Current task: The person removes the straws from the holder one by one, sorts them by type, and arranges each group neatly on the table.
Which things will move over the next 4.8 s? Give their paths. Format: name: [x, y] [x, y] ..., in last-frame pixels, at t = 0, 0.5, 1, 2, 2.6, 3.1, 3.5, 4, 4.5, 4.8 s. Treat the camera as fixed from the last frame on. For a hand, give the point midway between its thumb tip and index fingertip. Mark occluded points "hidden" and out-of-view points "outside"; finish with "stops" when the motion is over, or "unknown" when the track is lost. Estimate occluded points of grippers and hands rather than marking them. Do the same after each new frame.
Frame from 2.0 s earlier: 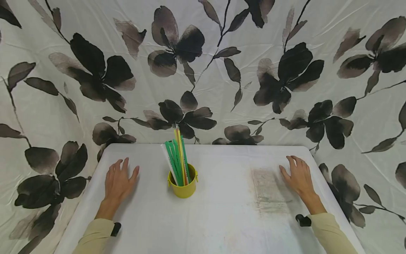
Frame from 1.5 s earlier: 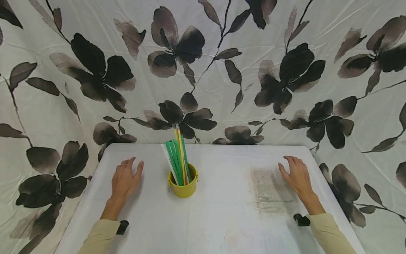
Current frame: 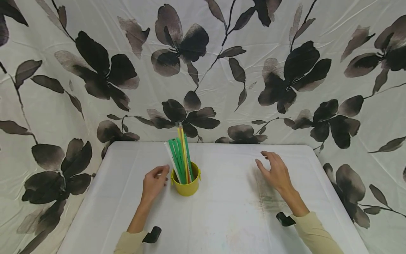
green wrapped straw: [189, 159] [189, 159] [189, 159] [189, 159] [189, 159] [188, 160] [190, 160] [195, 154] [204, 145] [209, 141]
right hand: [252, 157] [238, 154] [226, 152] [194, 148] [183, 152] [182, 156] [184, 155] [190, 149] [200, 137] [208, 132]

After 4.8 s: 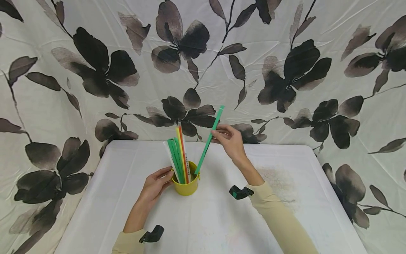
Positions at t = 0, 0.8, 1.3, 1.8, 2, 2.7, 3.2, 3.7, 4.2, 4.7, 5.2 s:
green wrapped straw: [209, 140] [226, 147] [227, 159] [226, 172] [224, 177] [219, 187] [218, 189] stops
right hand: [207, 130] [225, 137] [225, 149] [223, 160] [221, 165] [214, 175] [212, 176] [214, 171] [214, 162] [208, 156] [196, 151]

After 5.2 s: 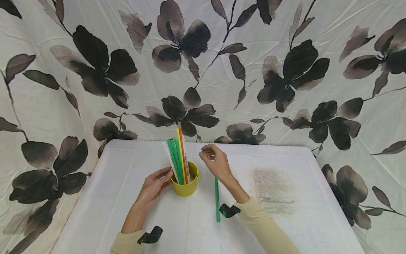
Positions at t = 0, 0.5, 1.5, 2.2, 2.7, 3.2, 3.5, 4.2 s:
white wrapped straw: [187, 163] [187, 163] [189, 160] [199, 152] [208, 145] [221, 146] [226, 152] [233, 170]
right hand: [196, 151] [184, 150] [183, 152] [194, 141] [208, 132] [220, 134] [225, 139] [229, 156]

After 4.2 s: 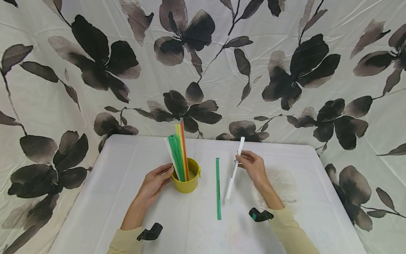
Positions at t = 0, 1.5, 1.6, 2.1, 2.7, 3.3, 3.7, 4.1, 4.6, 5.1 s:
white wrapped straw: [235, 169] [222, 186] stops
right hand: [232, 153] [216, 172] [216, 172] [216, 172] [217, 165] [210, 154] [203, 150] [192, 147] [180, 148] [167, 150]

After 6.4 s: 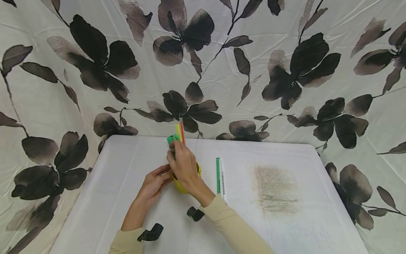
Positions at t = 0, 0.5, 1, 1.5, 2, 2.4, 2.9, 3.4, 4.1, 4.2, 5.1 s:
white wrapped straw: [171, 152] [177, 150] [191, 156] [206, 146] [219, 144] [227, 153] [232, 169] [235, 179] [234, 186] [234, 186] [229, 187]
right hand: [165, 148] [169, 148] [180, 140] [199, 128] [219, 125] [228, 132] [232, 145] [234, 155] [228, 162] [227, 163] [221, 165]

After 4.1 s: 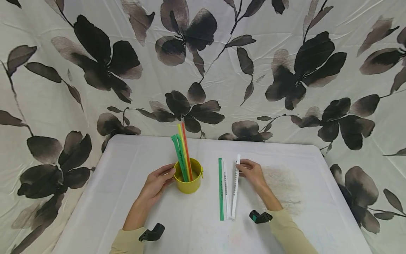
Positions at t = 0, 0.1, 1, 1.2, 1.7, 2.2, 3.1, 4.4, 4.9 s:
right hand: [231, 163] [230, 163] [223, 165] [224, 165] [225, 157] [220, 149] [195, 148] [173, 152] [174, 153]

